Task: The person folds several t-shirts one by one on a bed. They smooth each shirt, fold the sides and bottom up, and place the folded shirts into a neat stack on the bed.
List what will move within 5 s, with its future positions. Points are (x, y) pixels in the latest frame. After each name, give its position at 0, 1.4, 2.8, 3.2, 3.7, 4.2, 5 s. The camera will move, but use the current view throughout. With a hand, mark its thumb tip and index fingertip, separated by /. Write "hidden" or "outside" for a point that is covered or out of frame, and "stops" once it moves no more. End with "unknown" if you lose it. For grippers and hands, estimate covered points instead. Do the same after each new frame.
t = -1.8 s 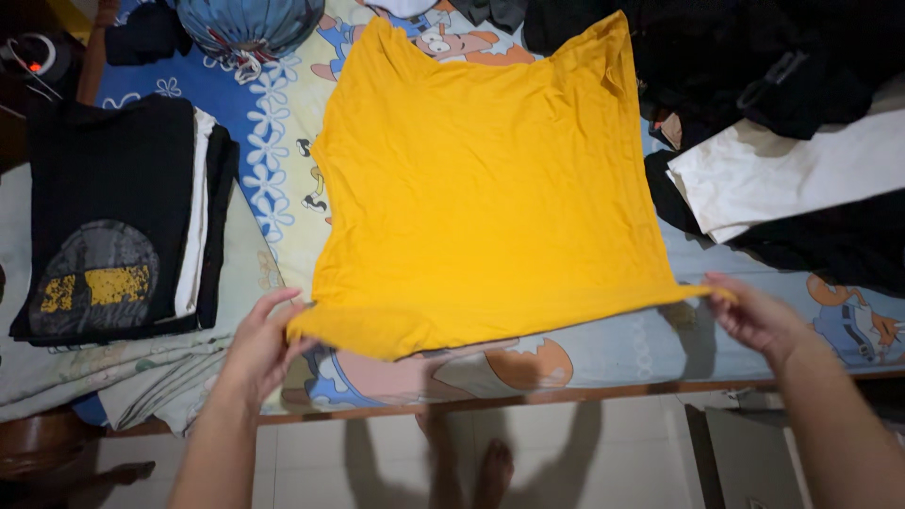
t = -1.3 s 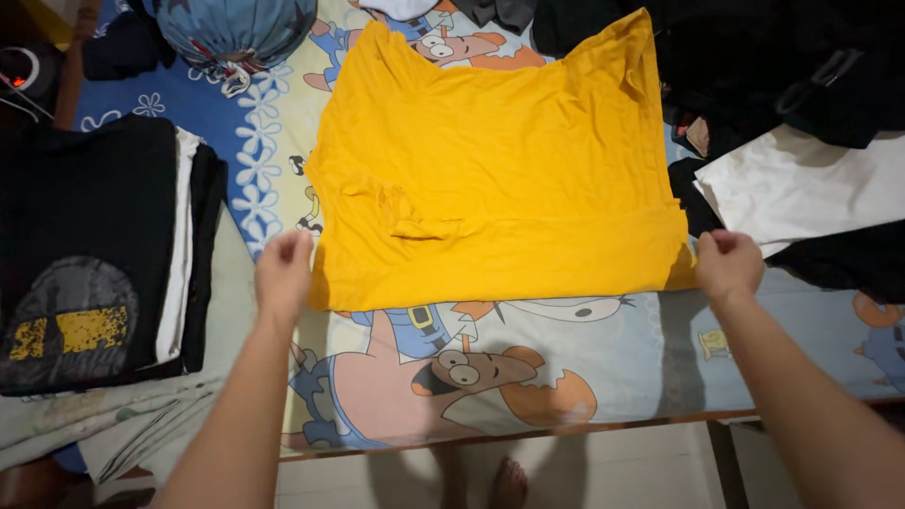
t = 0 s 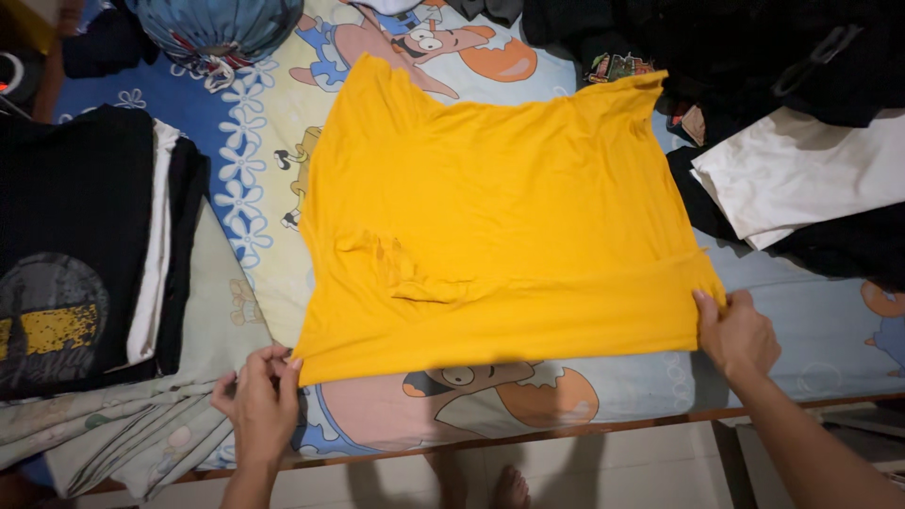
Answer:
yellow t-shirt: (495, 240) (501, 227) (516, 209) (514, 224) (504, 218) (516, 262) (507, 251)
left hand: (295, 364)/(281, 354) (343, 296)/(353, 302) (358, 84)/(336, 89) (373, 66)/(354, 77) (313, 87)/(312, 69) (320, 329)/(342, 318) (336, 228)/(310, 193)
right hand: (699, 292)/(730, 304) (477, 338)/(464, 290) (693, 94)/(702, 101) (670, 90)/(699, 83) (714, 117)/(718, 109) (726, 263)/(715, 252) (657, 204)/(672, 177)

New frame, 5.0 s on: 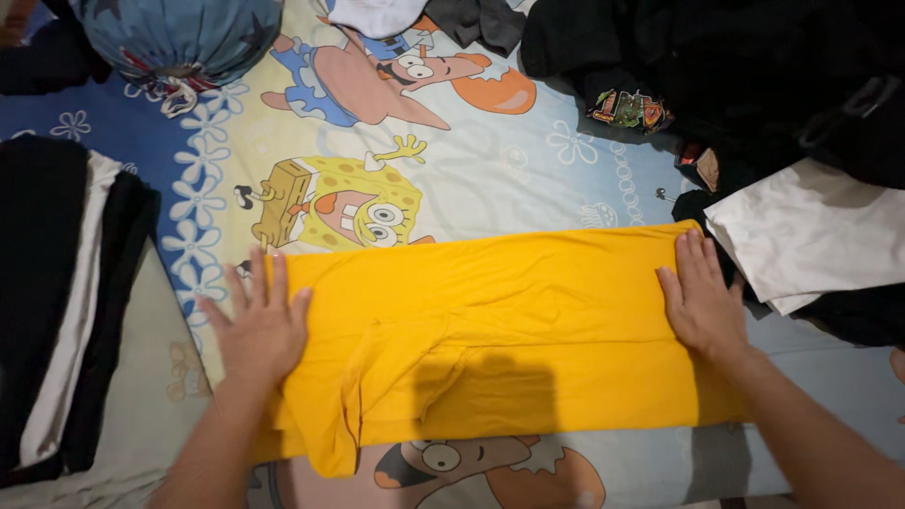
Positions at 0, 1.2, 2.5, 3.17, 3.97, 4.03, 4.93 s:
yellow t-shirt: (495, 339) (495, 339) (509, 317) (512, 323) (511, 323) (508, 325) (408, 392)
left hand: (304, 290)/(275, 251) (360, 294)/(353, 251) (309, 300)/(321, 321) (379, 316)/(355, 272) (296, 374)/(262, 380) (301, 380)/(274, 391) (258, 358)/(269, 305)
right hand: (667, 267)/(684, 236) (626, 251)/(645, 213) (421, 277)/(437, 262) (421, 297)/(422, 252) (430, 361)/(455, 289) (361, 426)/(391, 326) (240, 422)/(247, 313)

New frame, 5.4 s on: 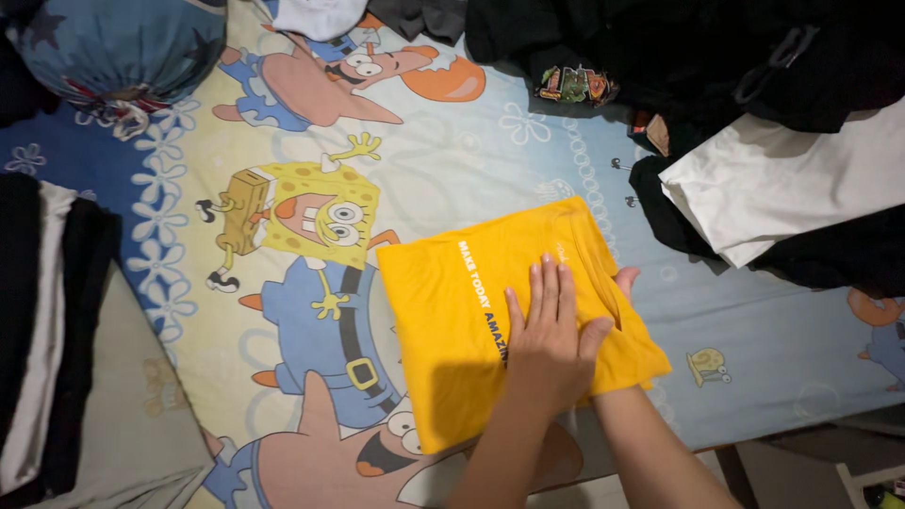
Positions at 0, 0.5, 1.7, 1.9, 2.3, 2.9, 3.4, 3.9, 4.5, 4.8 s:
yellow t-shirt: (509, 318) (531, 311) (518, 315) (518, 315) (518, 315) (502, 318) (487, 329) (91, 325) outside outside
left hand: (606, 319)/(558, 261) (494, 273)/(472, 243) (501, 295)/(479, 249) (484, 292)/(455, 249) (459, 319)/(416, 284) (416, 348)/(384, 333) (405, 331)/(395, 326) outside outside outside
right hand: (639, 267)/(567, 244) (626, 259)/(579, 260) (520, 280)/(520, 237) (516, 282)/(525, 234) (526, 301)/(538, 253) (578, 311)/(612, 278) (543, 300)/(552, 277) (191, 238)/(177, 183) outside outside

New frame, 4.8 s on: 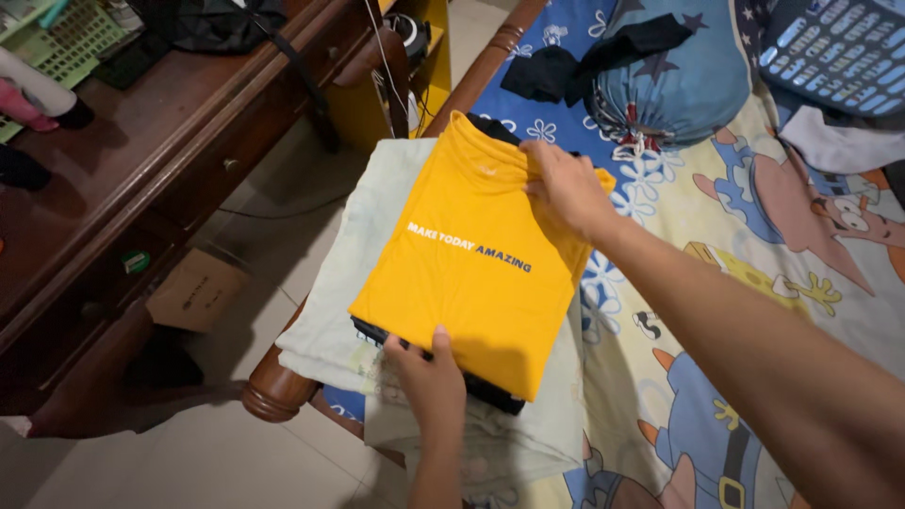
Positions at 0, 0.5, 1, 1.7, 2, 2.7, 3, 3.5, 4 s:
left hand: (438, 325)/(400, 321) (451, 268)/(405, 247) (470, 274)/(422, 267) outside outside outside outside unknown
right hand: (531, 185)/(526, 150) (472, 247)/(477, 199) (548, 249)/(550, 207) outside outside outside unknown

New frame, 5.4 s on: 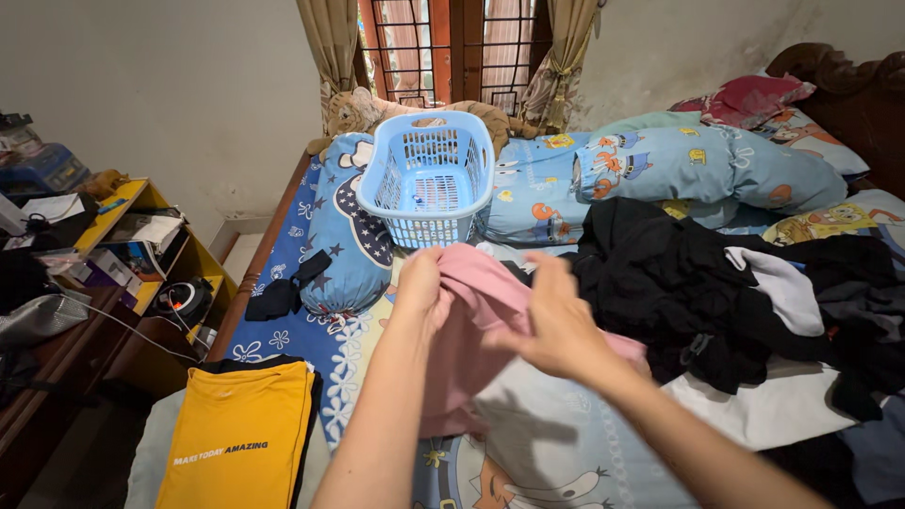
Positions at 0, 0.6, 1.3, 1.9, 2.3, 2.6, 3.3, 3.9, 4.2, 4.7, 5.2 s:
pink t-shirt: (474, 332) (494, 325) (511, 342) (585, 314) (571, 332) (562, 342) (479, 290) (495, 378) (492, 424) (506, 441) (508, 442)
left hand: (439, 245)/(446, 241) (480, 278)/(443, 261) (511, 228)/(515, 229) (505, 338)/(517, 319) (475, 353)/(469, 331) (386, 376)/(381, 345) (282, 221)/(274, 202) (317, 423)/(321, 403) outside outside outside/(474, 477)
right hand: (489, 349)/(526, 266) (525, 217)/(526, 219) (546, 226)/(544, 211) (638, 204)/(672, 181) (706, 215)/(715, 223) (744, 214)/(730, 240) (715, 173)/(708, 163) (716, 403)/(704, 394) (676, 485)/(674, 484) outside (564, 490)/(560, 458)

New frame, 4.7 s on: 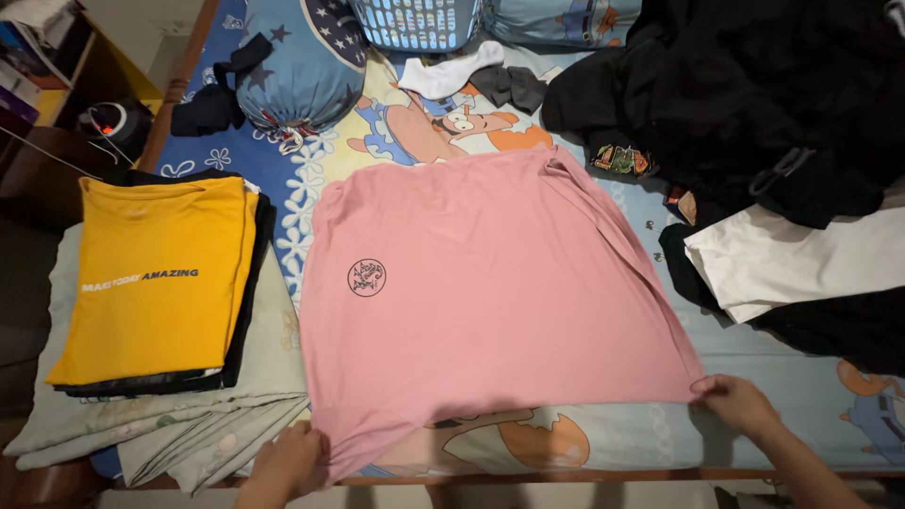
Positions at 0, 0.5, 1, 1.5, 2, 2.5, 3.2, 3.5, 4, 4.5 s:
pink t-shirt: (488, 290) (491, 290) (471, 266) (481, 252) (493, 265) (501, 243) (494, 258) (494, 258) (497, 272) (507, 287)
left hand: (322, 465)/(323, 442) (460, 365)/(445, 325) (310, 182)/(312, 207) (305, 136)/(300, 150) (343, 149)/(336, 134) (330, 113)/(322, 101) (483, 274)/(475, 236) (399, 333)/(375, 301) (337, 356)/(314, 372) (339, 418)/(328, 428)
right hand: (702, 391)/(699, 387) (551, 342)/(552, 308) (552, 185)/(562, 171) (630, 136)/(625, 142) (661, 134)/(669, 146) (720, 85)/(715, 90) (531, 258)/(545, 227) (643, 308)/(668, 280) (689, 326)/(714, 352) (714, 360)/(738, 374)

